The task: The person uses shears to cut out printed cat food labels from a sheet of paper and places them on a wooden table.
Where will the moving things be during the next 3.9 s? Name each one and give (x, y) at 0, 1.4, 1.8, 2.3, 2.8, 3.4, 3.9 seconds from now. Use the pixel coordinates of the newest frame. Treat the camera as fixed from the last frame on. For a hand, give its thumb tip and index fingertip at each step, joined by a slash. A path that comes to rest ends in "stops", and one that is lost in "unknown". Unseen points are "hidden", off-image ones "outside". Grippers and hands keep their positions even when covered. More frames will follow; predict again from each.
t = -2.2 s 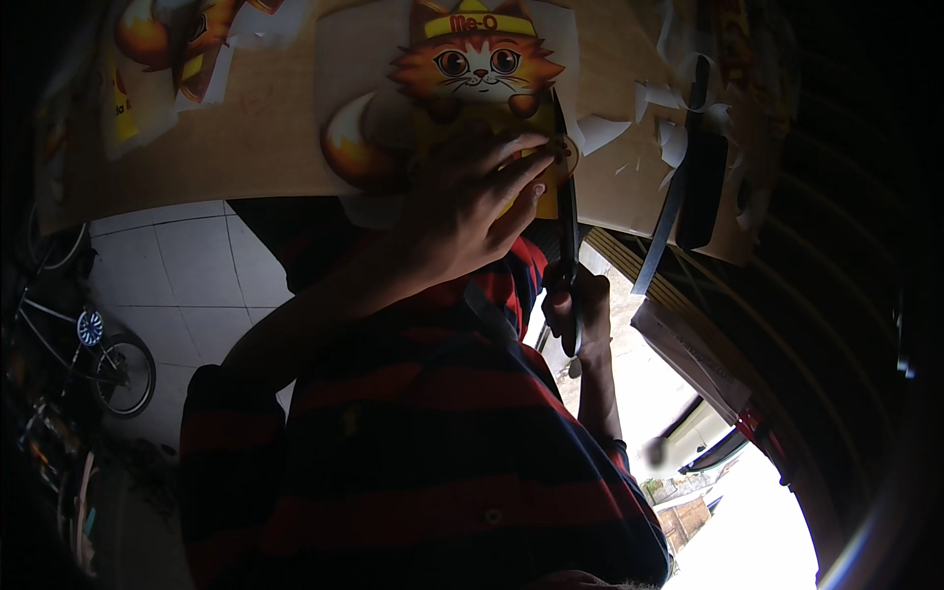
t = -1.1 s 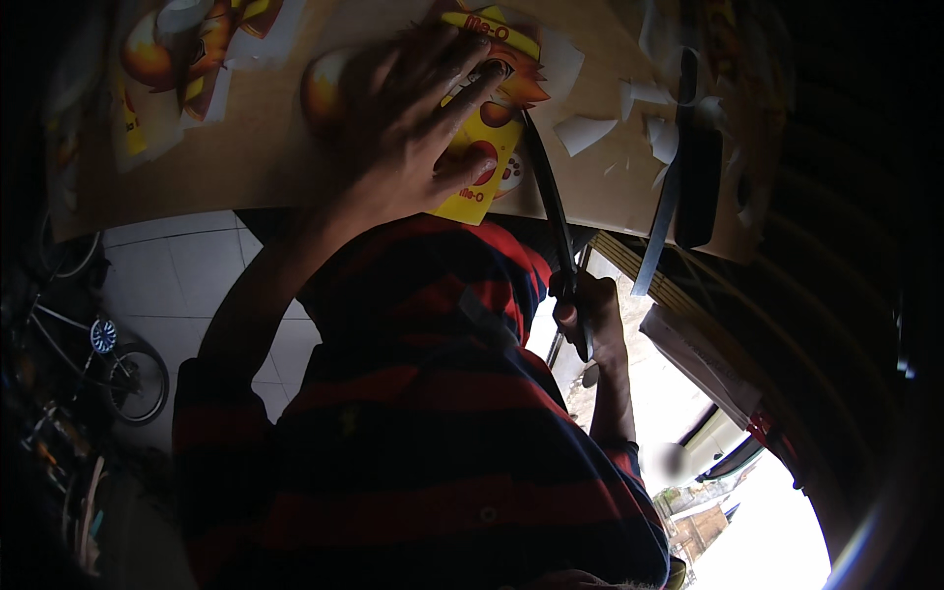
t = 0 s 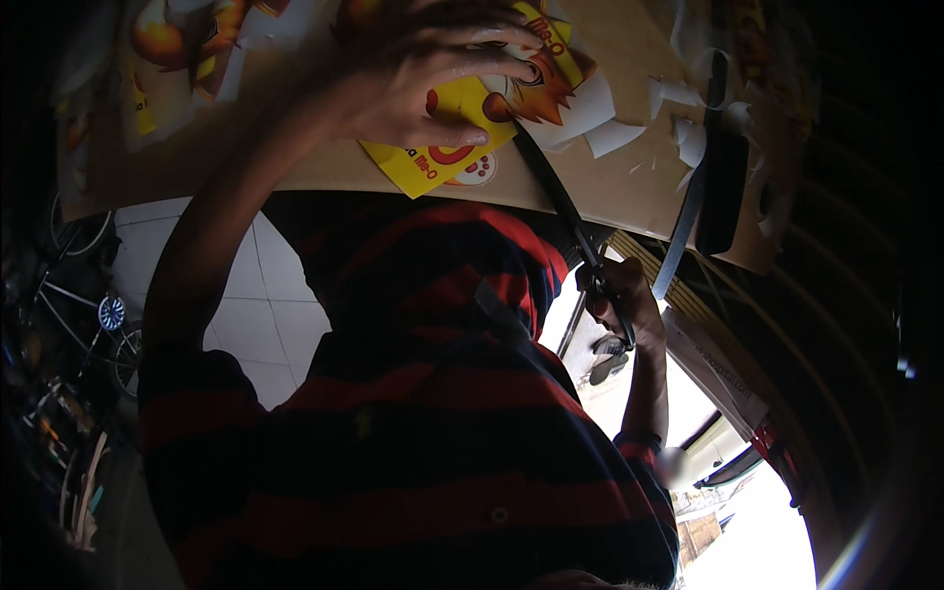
yellow Me-O cat label sheet: (460, 81) (456, 83) (473, 91) (468, 95) (471, 91) (477, 88) (479, 88)
left hand: (467, 133)/(517, 74) (467, 133)/(518, 70) (488, 143)/(540, 72) (520, 143)/(551, 72) (506, 185)/(552, 68) (515, 159)/(559, 76) (522, 174)/(556, 138)
right hand: (580, 308)/(580, 288) (589, 305)/(588, 285) (581, 317)/(555, 295) (578, 314)/(552, 287) (583, 309)/(550, 291) (594, 311)/(545, 295) (575, 314)/(539, 290)

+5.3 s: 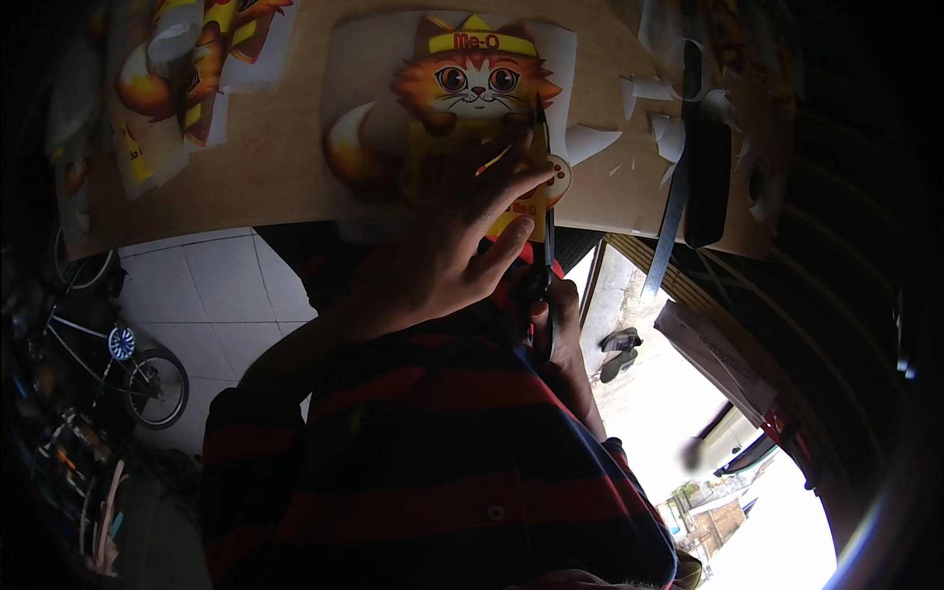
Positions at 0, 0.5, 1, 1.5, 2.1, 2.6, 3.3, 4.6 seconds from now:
yellow Me-O cat label sheet: (460, 125) (459, 127) (463, 128) (498, 144) (508, 156) (509, 158) (513, 152) (503, 159)
large black shears: (547, 239) (549, 237) (553, 239) (548, 264) (544, 304) (544, 310) (544, 286) (557, 292)
left hand: (528, 221)/(553, 172) (530, 226)/(552, 172) (519, 182)/(540, 129) (520, 170)/(516, 91) (513, 200)/(521, 120) (533, 303)/(569, 187) (509, 273)/(546, 206) (506, 227)/(535, 164)
right hand: (538, 310)/(514, 296) (530, 308)/(519, 292) (539, 314)/(527, 286) (540, 303)/(518, 286) (543, 300)/(525, 291) (538, 303)/(522, 266) (542, 298)/(522, 269) (544, 267)/(535, 265)

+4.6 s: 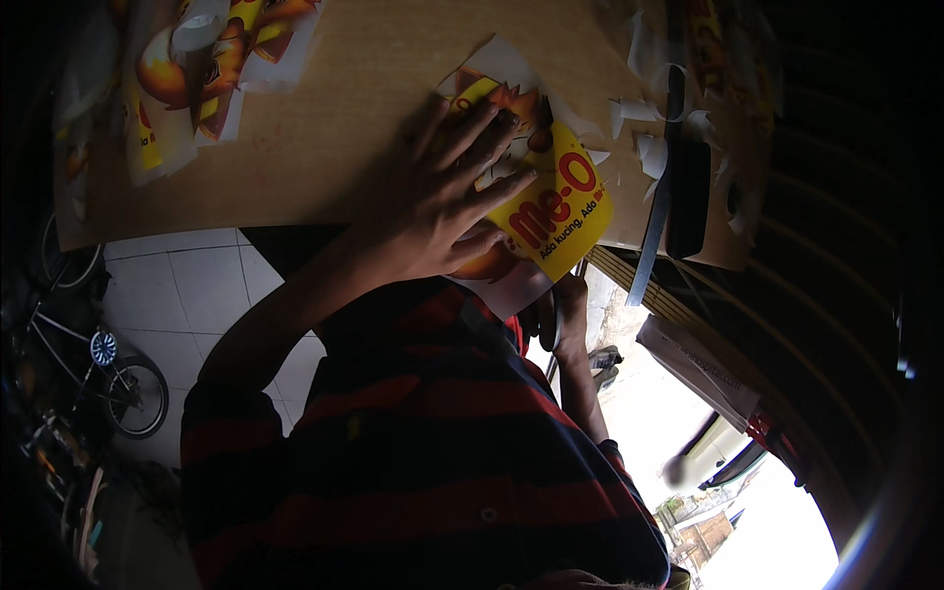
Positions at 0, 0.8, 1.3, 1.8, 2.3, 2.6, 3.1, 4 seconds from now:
yellow Me-O cat label sheet: (499, 174) (470, 178) (438, 156) (422, 142) (416, 144) (421, 142) (430, 107) (436, 109)
large black shears: (546, 302) (584, 211) (589, 256) (563, 282) (559, 277) (564, 276) (570, 278) (553, 272)
left hand: (499, 238)/(529, 179) (443, 186)/(445, 174) (464, 186)/(517, 125) (468, 227)/(505, 125) (477, 200)/(505, 139) (468, 183)/(501, 122) (493, 160)/(533, 74) (533, 107)/(547, 72)
right hand: (533, 279)/(524, 277) (567, 261)/(562, 272) (591, 331)/(568, 314) (580, 345)/(564, 339) (583, 350)/(569, 333) (586, 350)/(576, 340) (597, 346)/(568, 336) (552, 360)/(553, 322)

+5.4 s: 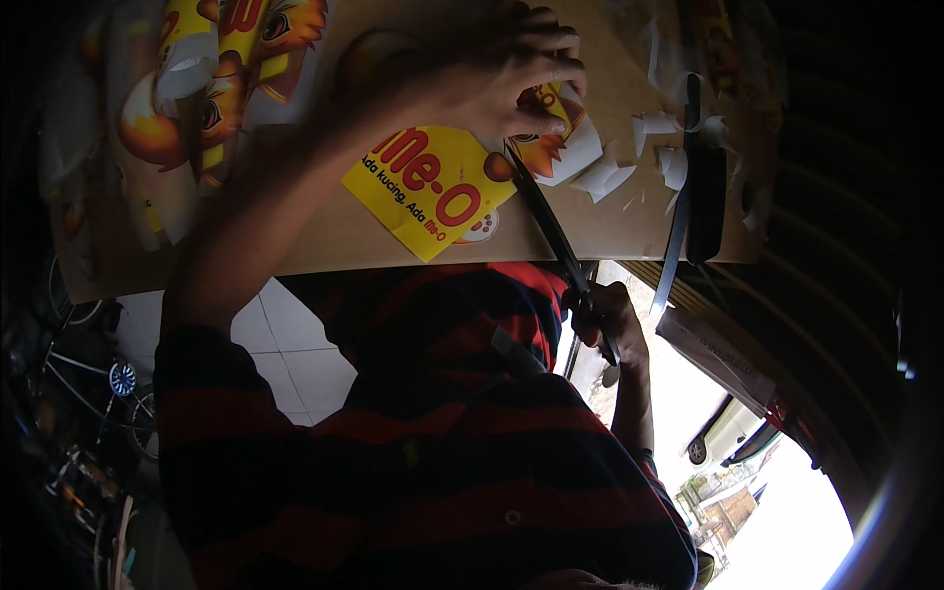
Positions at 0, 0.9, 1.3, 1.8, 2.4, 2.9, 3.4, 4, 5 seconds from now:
yellow Me-O cat label sheet: (457, 136) (456, 146) (509, 186) (594, 200) (581, 209) (580, 194) (578, 205) (579, 214) (575, 213)
large black shears: (569, 263) (552, 263) (575, 265) (585, 357) (595, 364) (587, 360) (590, 366) (606, 124) (598, 128)
left hand: (555, 130)/(564, 81) (550, 103)/(547, 74) (549, 127)/(533, 72) (601, 159)/(571, 82) (586, 133)/(576, 88) (590, 121)/(578, 77) (581, 121)/(566, 88) stops
right hand: (578, 337)/(572, 312) (576, 354)/(550, 326) (575, 354)/(536, 323) (560, 376)/(554, 297) (586, 374)/(558, 309) (559, 360)/(546, 302) (566, 366)/(552, 305) (558, 348)/(552, 284) (563, 342)/(563, 276)

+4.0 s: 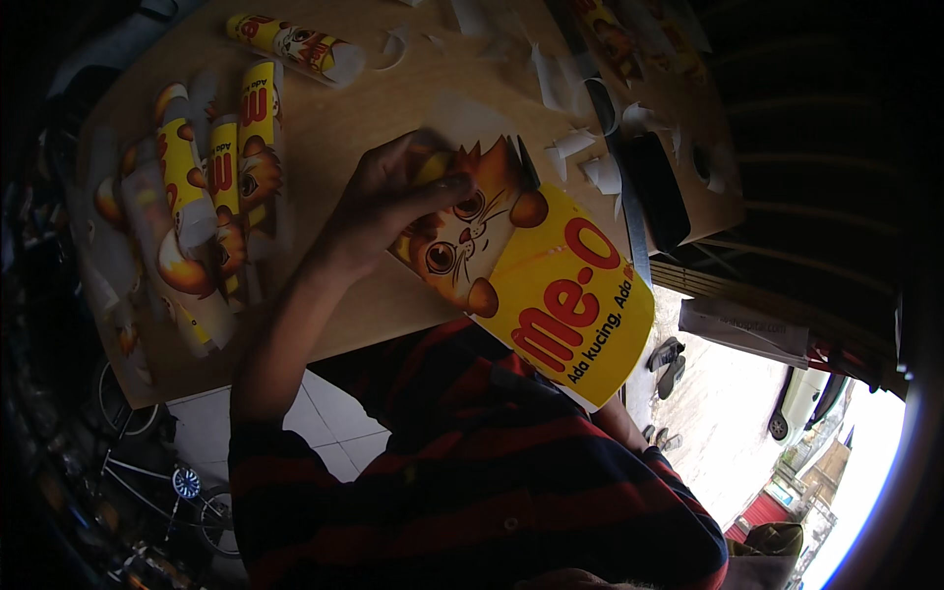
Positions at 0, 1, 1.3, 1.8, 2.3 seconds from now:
right hand: (546, 372)/(532, 319) (549, 366)/(545, 309) (555, 374)/(548, 314) (561, 369)/(550, 316) (554, 366)/(552, 333)

